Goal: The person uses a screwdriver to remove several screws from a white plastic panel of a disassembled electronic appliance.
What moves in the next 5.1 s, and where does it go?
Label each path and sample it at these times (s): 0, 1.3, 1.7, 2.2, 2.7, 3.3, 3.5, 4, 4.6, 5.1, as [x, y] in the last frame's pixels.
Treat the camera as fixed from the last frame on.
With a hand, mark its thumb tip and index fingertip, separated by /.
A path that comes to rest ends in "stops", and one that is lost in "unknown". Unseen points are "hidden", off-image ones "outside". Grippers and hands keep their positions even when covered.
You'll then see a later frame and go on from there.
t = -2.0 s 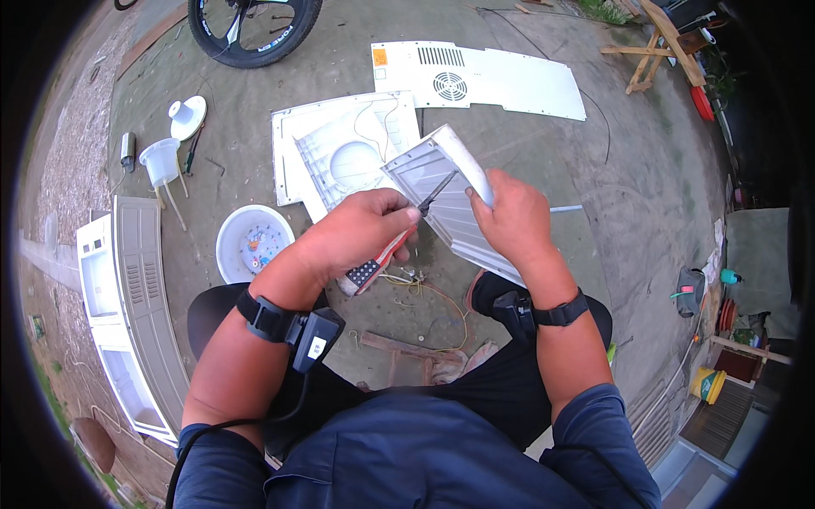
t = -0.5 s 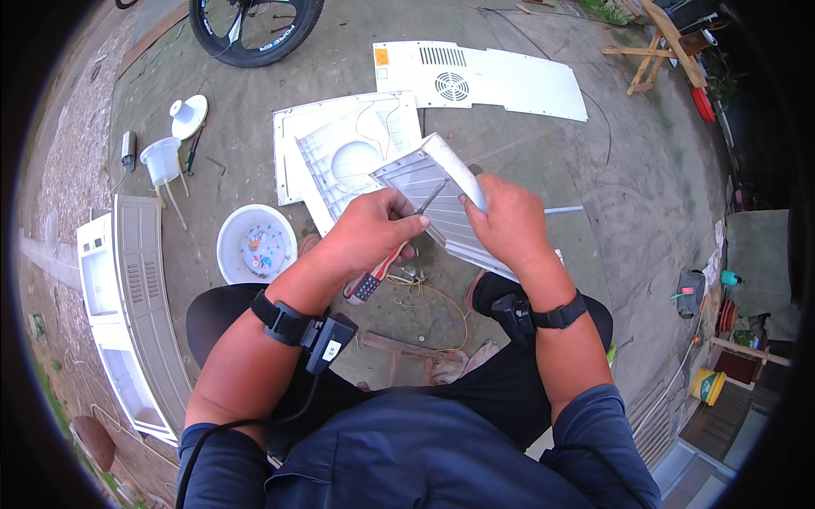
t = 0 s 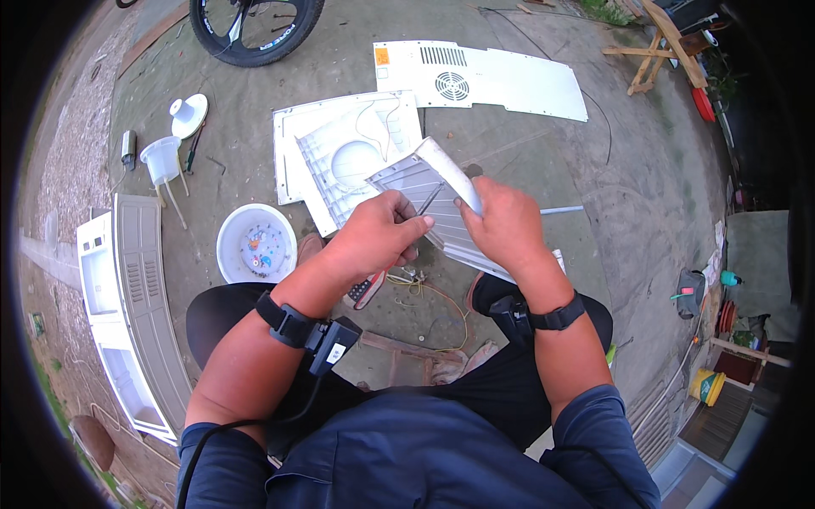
screwdriver with stars-and-stripes handle: [395, 248] [393, 233] [374, 211] [216, 196] [263, 202] [251, 204] [250, 204] [324, 234] [435, 334] [437, 218]
white ribbed plastic door panel: [446, 216] [440, 229] [441, 222] [449, 202] [421, 186] [409, 196] [406, 199] [451, 207] [463, 207] [461, 215]
left hand: [427, 215]/[413, 228] [434, 194]/[423, 200] [404, 197]/[390, 210] [227, 200]/[221, 196] [291, 135]/[282, 142] [272, 127]/[272, 141] [269, 125]/[269, 141] [334, 149]/[338, 147] [446, 341]/[440, 307] [416, 254]/[427, 204]
right hand: [459, 203]/[477, 199] [449, 213]/[468, 208] [453, 210]/[473, 206] [488, 183]/[496, 172] [546, 171]/[536, 151] [543, 178]/[542, 152] [537, 186]/[535, 160] [520, 171]/[526, 162] [517, 174]/[524, 168] [505, 185]/[511, 172]

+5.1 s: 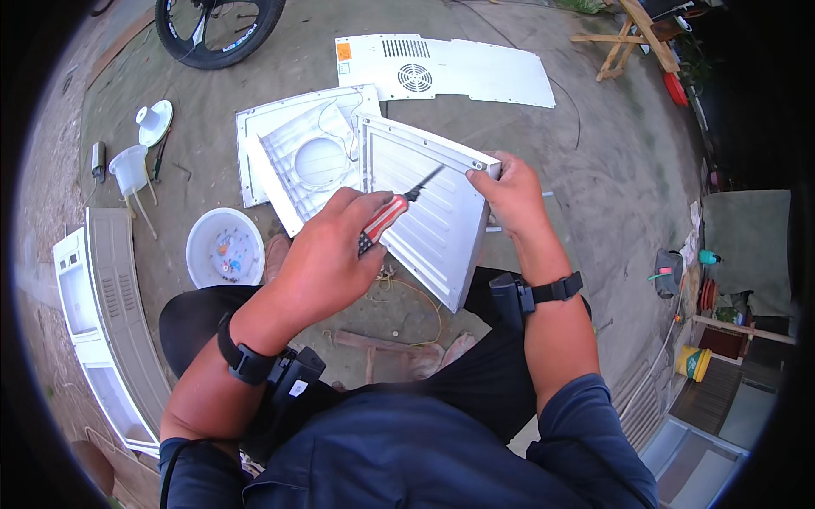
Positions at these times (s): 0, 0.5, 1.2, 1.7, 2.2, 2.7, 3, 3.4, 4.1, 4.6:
screwdriver with stars-and-stripes handle: [396, 210] [409, 208] [406, 205] [397, 196] [397, 190] [396, 182] [393, 183] [388, 180] [375, 170] [367, 162]
white ribbed plastic door panel: [424, 206] [424, 217] [424, 218] [422, 218] [422, 217] [421, 219] [419, 218] [420, 218] [415, 221] [411, 227]
left hand: [376, 248]/[385, 196] [384, 243]/[396, 210] [379, 235]/[385, 201] [366, 228]/[374, 191] [370, 217]/[355, 178] [361, 204]/[343, 173] [356, 199]/[339, 167] [351, 188]/[333, 161] [343, 174]/[323, 150] [337, 154]/[316, 134]
right hand: [468, 173]/[474, 160] [461, 180]/[465, 166] [458, 181]/[464, 166] [458, 179]/[463, 163] [459, 176]/[464, 162] [459, 174]/[465, 163] [457, 175]/[465, 161] [455, 177]/[462, 163] [449, 174]/[459, 162] [437, 163]/[448, 145]

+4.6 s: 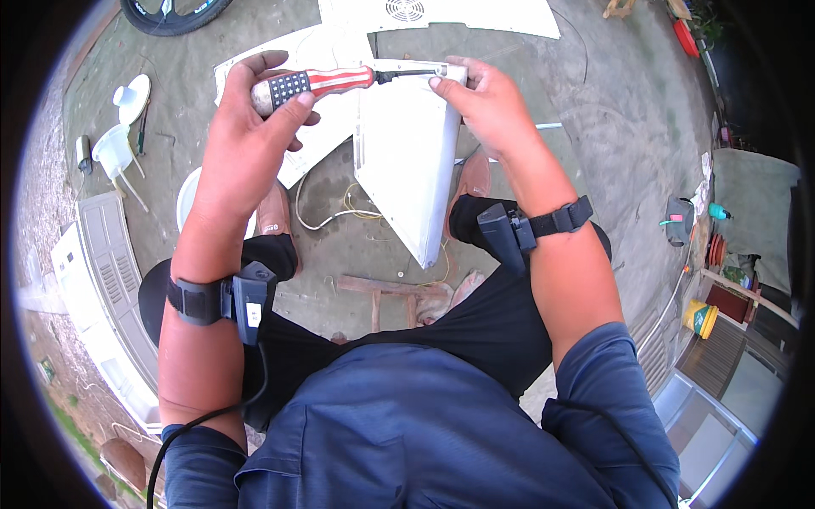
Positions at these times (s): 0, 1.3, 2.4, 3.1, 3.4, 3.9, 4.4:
screwdriver with stars-and-stripes handle: [345, 80] [344, 80] [397, 156] [394, 163] [355, 154] [186, 213] [282, 185]
white ribbed plastic door panel: [407, 155] [406, 156] [408, 177] [409, 173] [401, 158] [404, 152] [416, 162]
left hand: [307, 72]/[287, 60] [296, 71]/[289, 61] [412, 100]/[403, 90] [410, 96]/[400, 97] [359, 83]/[350, 82] [161, 164]/[156, 162] [267, 127]/[260, 132]
right hand: [432, 82]/[444, 66] [430, 83]/[444, 65] [419, 114]/[431, 79] [415, 116]/[426, 82] [422, 113]/[432, 80] [421, 95]/[442, 78] [470, 137]/[457, 114]

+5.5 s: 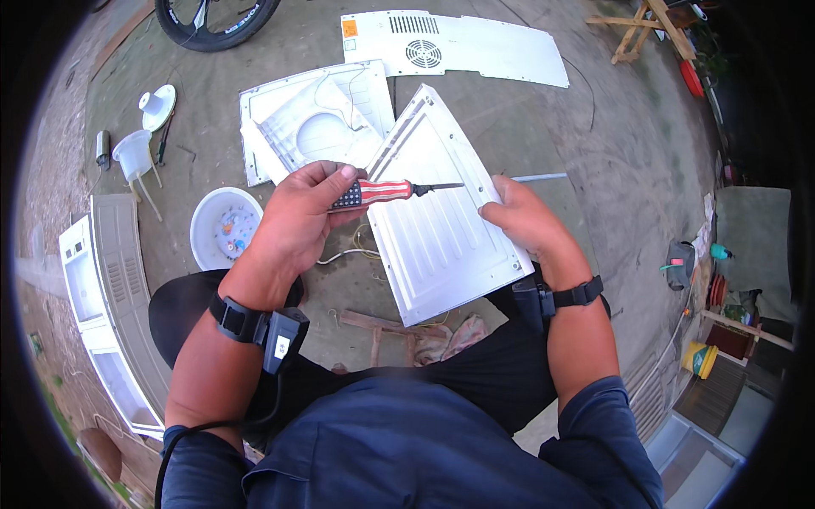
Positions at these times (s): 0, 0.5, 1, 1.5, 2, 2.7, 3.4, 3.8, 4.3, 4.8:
screwdriver with stars-and-stripes handle: [390, 191] [403, 190] stops
white ribbed plastic door panel: [442, 214] [445, 205] [443, 206] [442, 206] [442, 204] [444, 196] stops
left hand: [348, 165]/[357, 173] [357, 166]/[368, 173] [361, 165]/[372, 173] [358, 165]/[369, 173] [358, 165]/[370, 172] [372, 205]/[364, 176] [380, 196]/[359, 176] [378, 190]/[361, 171] [376, 191]/[362, 177] [379, 205]/[362, 168]

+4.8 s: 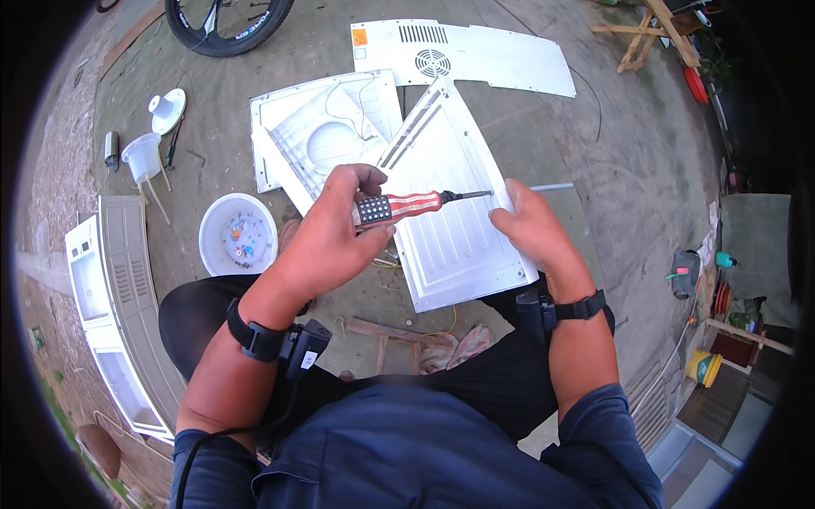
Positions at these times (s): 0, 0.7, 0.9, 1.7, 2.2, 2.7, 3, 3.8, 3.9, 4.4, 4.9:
screwdriver with stars-and-stripes handle: [419, 204] [418, 205] [416, 207] [409, 236] [430, 203] [443, 199] [281, 176] [265, 188] [257, 182] [261, 171] [285, 124]
white ribbed plastic door panel: [455, 205] [455, 205] [454, 205] [441, 211] [437, 212] [435, 212] [452, 214] [408, 141] [402, 142] [411, 159] [456, 144]
left hand: [391, 215]/[374, 179] [387, 208]/[373, 190] [391, 210]/[376, 191] [402, 260]/[395, 231] [448, 223]/[433, 211] [453, 215]/[442, 214] [276, 195]/[269, 185] [275, 147]/[283, 142] [270, 145]/[282, 140] [287, 155]/[288, 145] [316, 138]/[307, 131]
right hand: [497, 211]/[492, 197] [496, 212]/[491, 196] [495, 212]/[491, 196] [482, 219]/[483, 206] [472, 224]/[477, 212] [469, 229]/[476, 213] [500, 218]/[497, 198] [530, 198]/[523, 151] [527, 204]/[519, 153] [517, 174]/[505, 148] [531, 155]/[528, 141]

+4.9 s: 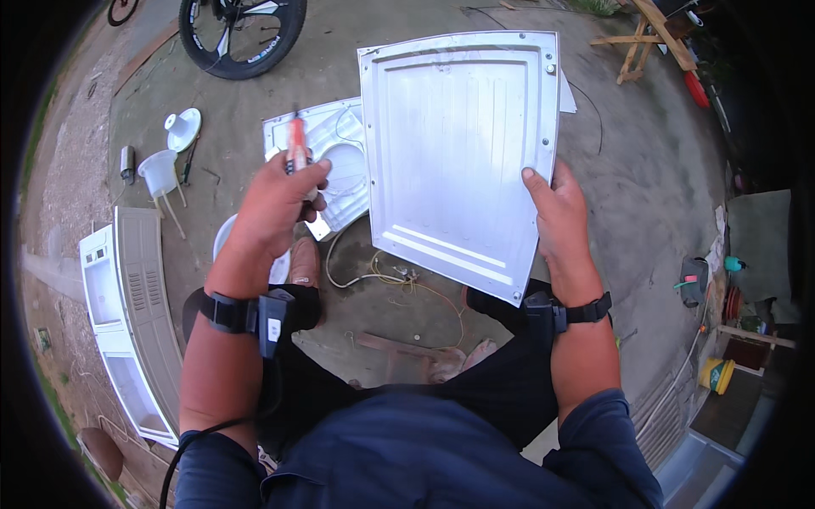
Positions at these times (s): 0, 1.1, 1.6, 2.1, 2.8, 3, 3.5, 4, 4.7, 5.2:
screwdriver with stars-and-stripes handle: [298, 146] [428, 175] [431, 173] [425, 169] [421, 184] [420, 186] [422, 195] [415, 189] [416, 196] [416, 187]
left hand: [326, 159]/[317, 152] [393, 220]/[404, 177] [387, 218]/[409, 182] [372, 200]/[407, 180] [396, 197]/[382, 169] [398, 193]/[385, 180] [403, 202]/[391, 188] [400, 198]/[385, 176] [400, 200]/[390, 187] [394, 195]/[380, 178]
right hand: [525, 170]/[523, 157] [501, 169]/[505, 161] [498, 173]/[503, 165] [497, 178]/[507, 169] stops

